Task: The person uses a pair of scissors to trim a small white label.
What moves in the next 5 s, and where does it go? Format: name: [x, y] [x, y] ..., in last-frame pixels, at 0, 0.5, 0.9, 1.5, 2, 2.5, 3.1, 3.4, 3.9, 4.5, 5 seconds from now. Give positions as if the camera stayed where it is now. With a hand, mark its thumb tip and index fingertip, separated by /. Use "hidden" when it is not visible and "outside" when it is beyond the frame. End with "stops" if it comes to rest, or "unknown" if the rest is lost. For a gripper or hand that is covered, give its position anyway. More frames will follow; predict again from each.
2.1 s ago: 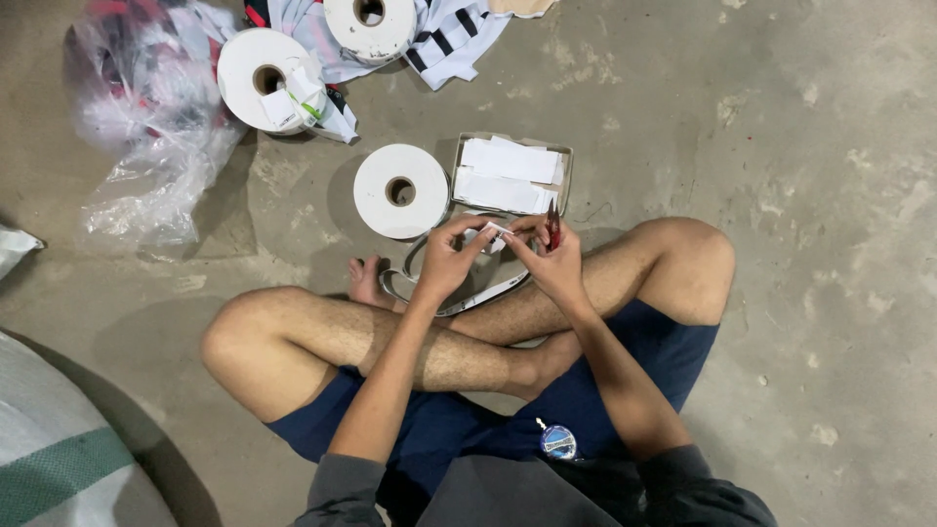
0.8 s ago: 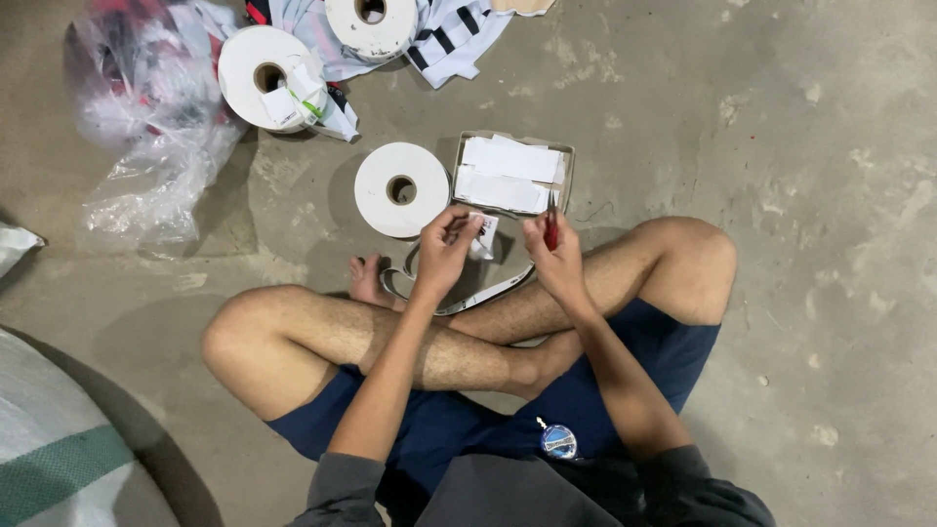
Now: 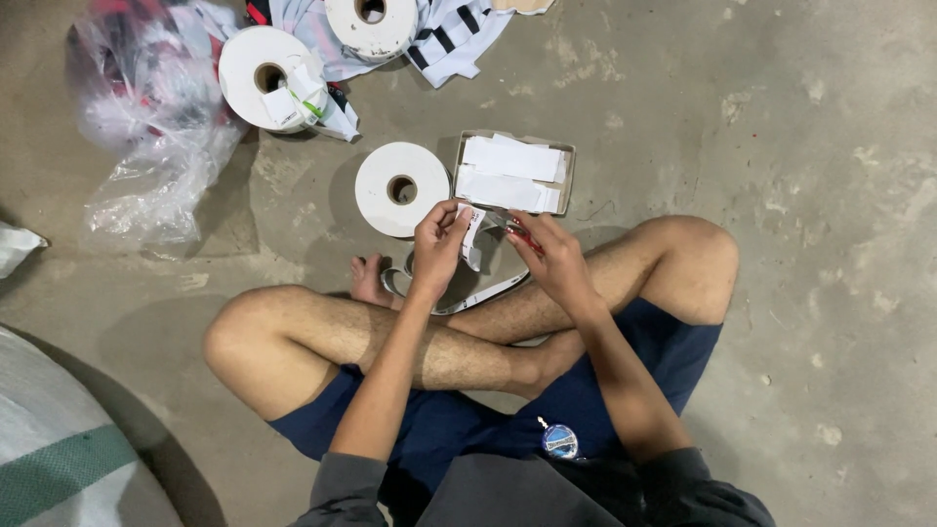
red-handled snip scissors: [517, 228] [516, 228] [513, 230] [513, 230] [511, 230] [512, 229] [511, 228] [511, 228] [513, 228] [540, 226] [600, 207]
white printed label strip: [471, 231] [472, 231] [477, 235] [477, 234] [477, 236] [479, 236] [483, 238] [484, 239] [487, 243] [496, 245] [526, 224]
left hand: [465, 211]/[468, 203] [466, 212]/[468, 205] [474, 215]/[476, 207] [475, 216]/[476, 206] [480, 218]/[481, 214] [481, 220]/[480, 214] [489, 223]/[486, 218] [489, 223]/[488, 219] [495, 228]/[495, 223] [501, 237]/[497, 239] [497, 244]/[493, 237]
right hand: [509, 239]/[511, 213] [510, 238]/[512, 214] [510, 240]/[513, 217] [510, 239]/[511, 220] [509, 238]/[511, 221] [510, 239]/[511, 221] [509, 241]/[513, 223] [510, 239]/[512, 222] [509, 237]/[512, 221] [512, 230]/[515, 226] [581, 198]/[578, 200]

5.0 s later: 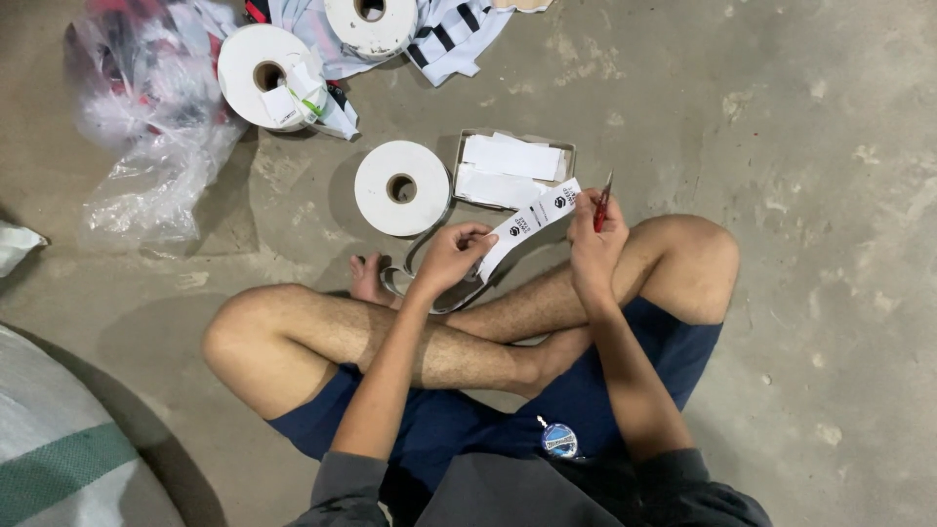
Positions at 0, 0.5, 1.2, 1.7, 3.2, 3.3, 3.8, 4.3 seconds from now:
red-handled snip scissors: [602, 205] [571, 208] [572, 216] [579, 214] [543, 230] [547, 218] stops
white printed label strip: [527, 222] [507, 251] [512, 238] [505, 224] [499, 235] [502, 230] [508, 246] [496, 235]
left hand: [498, 242]/[494, 236] [481, 232]/[494, 226] [491, 246]/[502, 247] [489, 230]/[484, 220] [497, 229]/[498, 220] [484, 219]/[482, 212] [480, 242]/[507, 216] [470, 223]/[484, 215]
right hand: [582, 196]/[579, 198] [560, 201]/[538, 228] [524, 215]/[562, 235] [529, 211]/[566, 237] [509, 256]/[547, 246] [509, 243]/[544, 238] [505, 229]/[538, 237] [515, 240]/[534, 229]

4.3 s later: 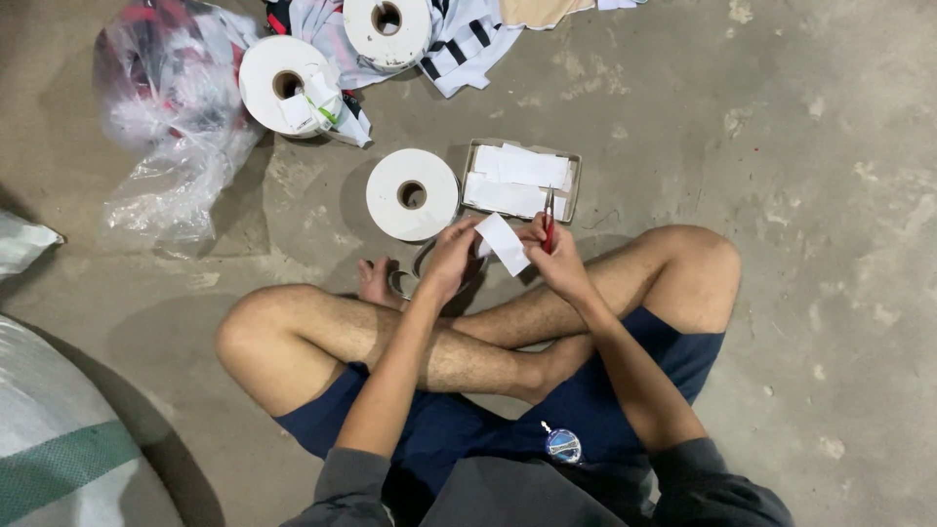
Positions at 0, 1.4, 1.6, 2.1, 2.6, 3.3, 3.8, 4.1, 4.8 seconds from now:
red-handled snip scissors: [549, 224] [496, 257] [508, 253] [586, 213] [572, 214] [559, 225] [570, 231] [575, 225] [573, 232]
white printed label strip: [502, 243] [483, 243] [488, 239] [502, 229] [509, 223] [510, 219] [514, 224] [507, 230] [510, 242]
left hand: [477, 230]/[491, 223] [485, 238]/[498, 239] [477, 229]/[491, 231] [501, 236]/[508, 230] [511, 235]/[491, 214] [512, 244]/[515, 204] [519, 248]/[517, 207] [510, 240]/[509, 229] [508, 235]/[511, 228]
right hand: [521, 248]/[540, 238] [464, 298]/[492, 269] [474, 279]/[502, 265] [545, 211]/[563, 215] [522, 220]/[559, 223] [514, 239]/[550, 231] [525, 241]/[558, 236] [524, 236]/[561, 233] [520, 237]/[560, 243]

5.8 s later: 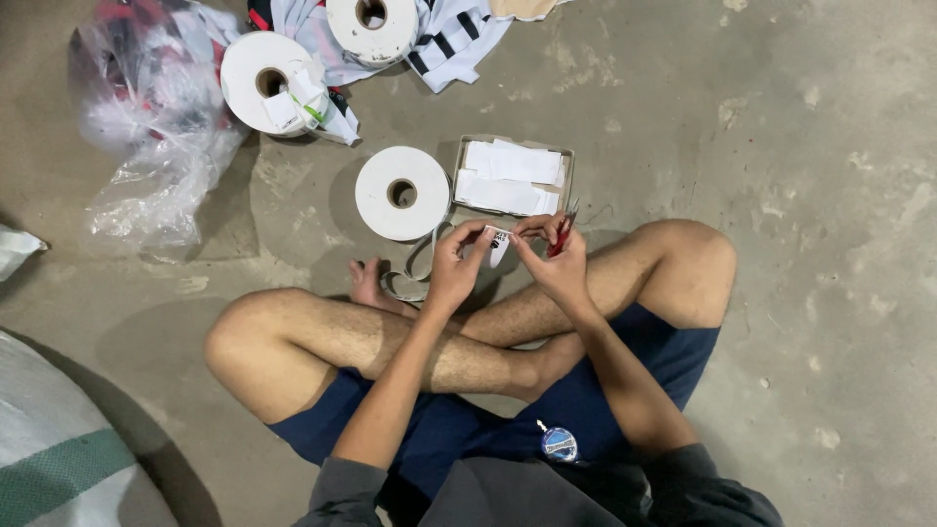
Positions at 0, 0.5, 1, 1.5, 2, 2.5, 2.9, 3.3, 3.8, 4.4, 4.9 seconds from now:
red-handled snip scissors: [564, 231] [567, 232] [569, 232] [569, 232] [562, 235] [554, 235] [559, 233] [561, 231] [561, 231] [553, 227] [511, 232]
white printed label strip: [499, 242] [502, 236] [503, 235] [505, 235] [508, 239] [505, 246] [502, 244] [502, 242] [501, 241] [485, 237] [462, 228]
left hand: [491, 230]/[497, 225] [491, 230]/[495, 222] [497, 236]/[497, 228] [494, 236]/[496, 231] [496, 236]/[498, 233] [495, 236]/[499, 239] [492, 233]/[499, 232] [490, 233]/[496, 229] [490, 231]/[495, 228] [485, 224]/[487, 220] [455, 212]/[455, 210]
right hand: [509, 238]/[550, 243] [509, 237]/[550, 245] [513, 234]/[551, 245] [513, 234]/[551, 245] [508, 239]/[544, 249] [508, 242]/[539, 248] [511, 239]/[543, 244] [511, 238]/[546, 242] [510, 238]/[547, 243] [531, 225]/[542, 237] [503, 237]/[505, 219]

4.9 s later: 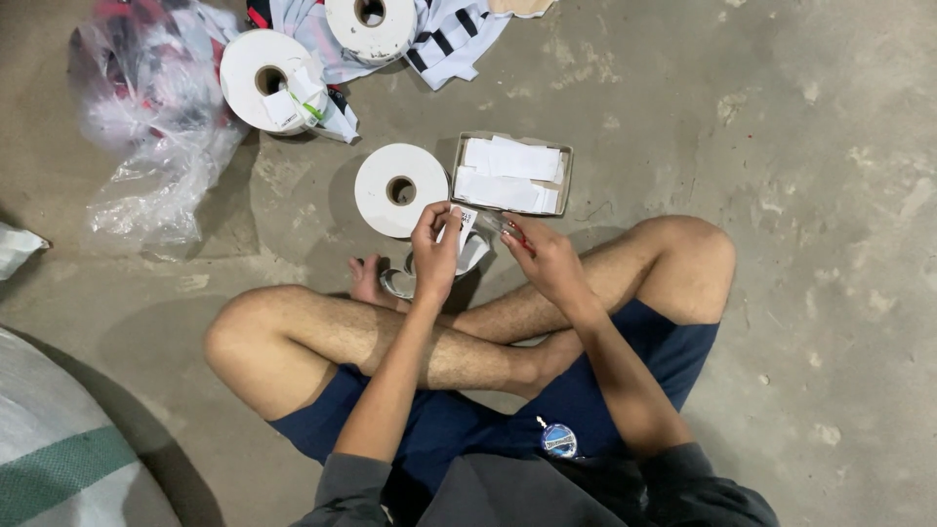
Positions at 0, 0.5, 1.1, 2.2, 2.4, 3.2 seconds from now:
right hand: [503, 235]/[505, 217] [502, 237]/[505, 218] [503, 237]/[506, 218] [502, 241]/[516, 229] [504, 242]/[517, 232] [507, 234]/[519, 221]

